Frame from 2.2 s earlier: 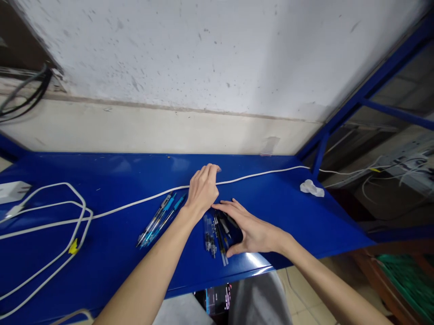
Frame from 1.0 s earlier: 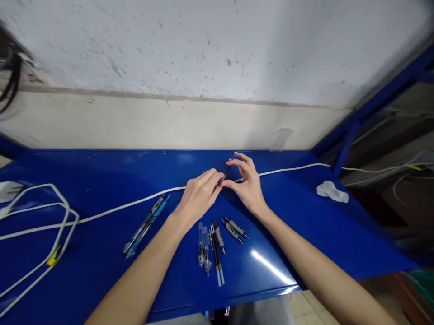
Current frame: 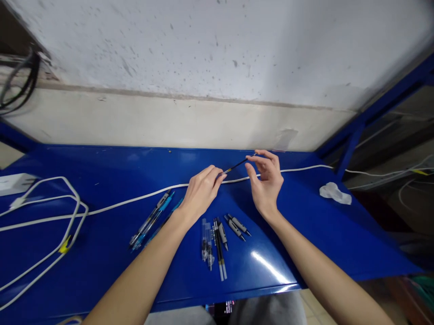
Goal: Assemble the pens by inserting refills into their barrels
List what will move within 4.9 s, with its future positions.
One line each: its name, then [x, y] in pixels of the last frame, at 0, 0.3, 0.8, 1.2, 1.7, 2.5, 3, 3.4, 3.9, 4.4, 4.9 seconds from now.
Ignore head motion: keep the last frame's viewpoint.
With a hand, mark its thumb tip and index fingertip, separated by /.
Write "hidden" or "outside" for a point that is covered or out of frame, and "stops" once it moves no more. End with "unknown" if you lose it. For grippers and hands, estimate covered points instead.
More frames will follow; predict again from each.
clear pen barrel: [218, 176] [218, 177] [216, 175] [215, 172] [214, 170] [215, 170] [215, 171] [216, 170] [207, 174] [199, 179] [189, 185]
black ink refill: [235, 166] [234, 168] [230, 179] [224, 167] [219, 165] [222, 166] [221, 166] [221, 166] [226, 176] [226, 175] hidden
left hand: [225, 175]/[224, 176] [227, 177]/[226, 177] [228, 179]/[229, 175] [216, 173]/[222, 165] [214, 171]/[219, 166] [215, 172]/[219, 168] [215, 172]/[219, 168] [215, 172]/[219, 168] [215, 178]/[223, 178] [217, 178]/[225, 178] [228, 182]/[229, 179]
right hand: [250, 164]/[249, 159] [248, 164]/[247, 162] [232, 172]/[237, 168] [212, 218]/[216, 215] [212, 243]/[213, 232] [209, 235]/[212, 230] [211, 245]/[216, 233] [208, 247]/[214, 238] [236, 170]/[234, 171] [231, 174]/[229, 175] [227, 177]/[233, 184]

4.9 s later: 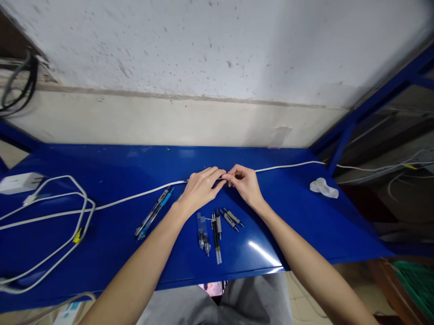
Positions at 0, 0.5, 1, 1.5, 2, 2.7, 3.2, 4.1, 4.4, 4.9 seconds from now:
clear pen barrel: [188, 181] [186, 182] [184, 182] [181, 183] [173, 185] [169, 177] [172, 177] [172, 181] [174, 182] [186, 179]
grey pen grip with tip: [234, 218] [234, 218] [234, 218] [234, 221] [238, 164] [220, 168] [222, 169] [223, 169] [224, 169] [223, 173]
left hand: [224, 179]/[225, 176] [222, 178]/[226, 175] [219, 176]/[226, 174] [218, 175]/[216, 179] [211, 168]/[213, 169] [198, 171]/[208, 171] [202, 173]/[211, 172] [210, 174]/[211, 176] [209, 173]/[212, 175] [215, 180]/[222, 169]
right hand: [223, 174]/[229, 180] [224, 174]/[226, 183] [233, 194]/[231, 191] [236, 220]/[237, 221] [236, 171]/[239, 174] [225, 170]/[224, 171] [228, 168]/[226, 169] [229, 167]/[226, 168] [229, 168]/[226, 169] [223, 176]/[219, 176]

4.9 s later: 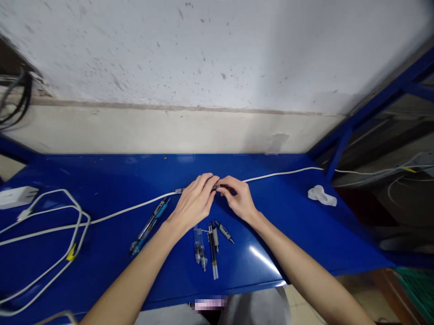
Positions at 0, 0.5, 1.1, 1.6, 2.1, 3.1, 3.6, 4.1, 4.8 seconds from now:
clear pen barrel: [182, 190] [189, 191] [221, 183] [218, 188] [216, 189] [213, 189] [215, 190] [177, 222] [174, 215]
grey pen grip with tip: [218, 187] [225, 185] [233, 182] [227, 189] [225, 189] [225, 187] [226, 188] [187, 207] [179, 207]
left hand: [212, 191]/[218, 179] [215, 204]/[236, 182] [214, 191]/[222, 180] [213, 190]/[215, 187] [208, 190]/[216, 188] [215, 190]/[215, 184] [214, 192]/[215, 190] [179, 222]/[181, 215] [173, 227]/[176, 217]
right hand: [219, 187]/[216, 187] [217, 189]/[211, 192] [220, 184]/[221, 181] [222, 182]/[224, 195] [220, 184]/[224, 197] [218, 188]/[216, 187] [219, 189]/[218, 191] [232, 175]/[235, 172] [218, 241]/[217, 211]

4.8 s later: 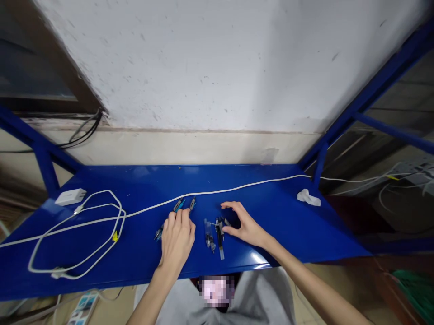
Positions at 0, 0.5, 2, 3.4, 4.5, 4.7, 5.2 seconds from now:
clear pen barrel: [189, 210] [191, 221] hidden hidden hidden hidden hidden
grey pen grip with tip: [193, 204] [196, 213] hidden hidden hidden hidden hidden
clear pen barrel: [207, 234] [207, 234] hidden [220, 187] [220, 186] stops
black ink refill: [220, 240] [220, 240] [225, 226] [229, 175] [229, 176] [230, 178] [225, 182]
left hand: [189, 219]/[190, 212] [187, 227]/[193, 217] [203, 217]/[202, 218] [215, 186]/[222, 182] [221, 188]/[224, 182] stops
right hand: [224, 228]/[222, 206] [219, 262]/[211, 215] [229, 252]/[225, 200] [221, 186]/[245, 160] [223, 183]/[227, 174] [232, 177]/[230, 174] [230, 177]/[230, 175]

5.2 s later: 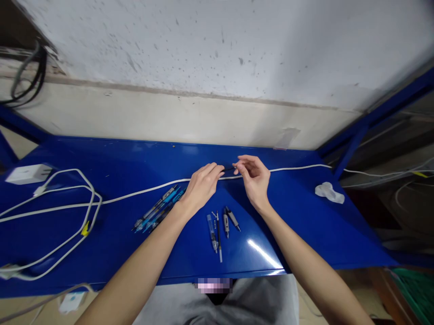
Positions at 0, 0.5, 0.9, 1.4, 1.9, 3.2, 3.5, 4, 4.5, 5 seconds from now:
clear pen barrel: [222, 169] [227, 176] hidden hidden hidden [176, 176] [180, 173] [183, 181] [183, 183] [182, 184]
black ink refill: [230, 168] [231, 175] [230, 177] [231, 176] [229, 175] [217, 172] [219, 176] hidden hidden hidden
left hand: [223, 173]/[226, 171] [227, 177]/[227, 173] [228, 181]/[227, 180] [224, 178]/[226, 179] [223, 178]/[226, 177] [213, 172]/[214, 175] [214, 174]/[218, 176] [224, 182]/[225, 178] [229, 185]/[226, 188] [222, 180]/[226, 178]
right hand: [238, 163]/[239, 159] [234, 168]/[236, 156] [230, 172]/[230, 159] [250, 163]/[245, 158] [234, 218]/[226, 215] [224, 172]/[225, 170] [221, 174]/[226, 171] [225, 176]/[230, 176] [227, 177]/[235, 177] [221, 212]/[224, 209]

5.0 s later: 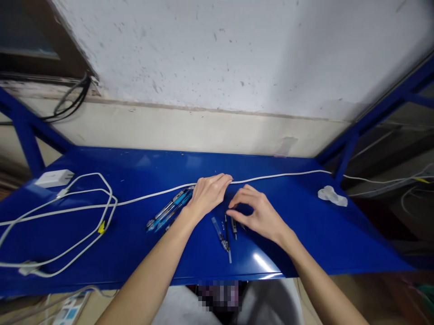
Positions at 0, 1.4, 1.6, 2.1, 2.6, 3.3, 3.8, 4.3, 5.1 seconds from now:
clear pen barrel: [192, 186] [233, 183] [234, 179] [232, 180] [229, 177] [200, 184] [215, 181] [230, 179] [230, 177]
grey pen grip with tip: [234, 226] [241, 180] [243, 176] [241, 176] [243, 174] [243, 179] [243, 183] [241, 180] [243, 178]
left hand: [228, 181]/[232, 181] [230, 183]/[233, 184] [230, 182]/[233, 184] [229, 181]/[231, 182] [228, 179]/[228, 178] [225, 187]/[241, 171] [229, 186]/[246, 164] [228, 177]/[231, 178] [227, 177]/[232, 176]
right hand: [229, 210]/[231, 207] [246, 166]/[240, 178] [250, 166]/[243, 175] [247, 167]/[241, 175] [237, 173]/[237, 174] [229, 186]/[225, 183] [232, 180]/[227, 178] [230, 181]/[233, 180] [236, 174]/[237, 182]

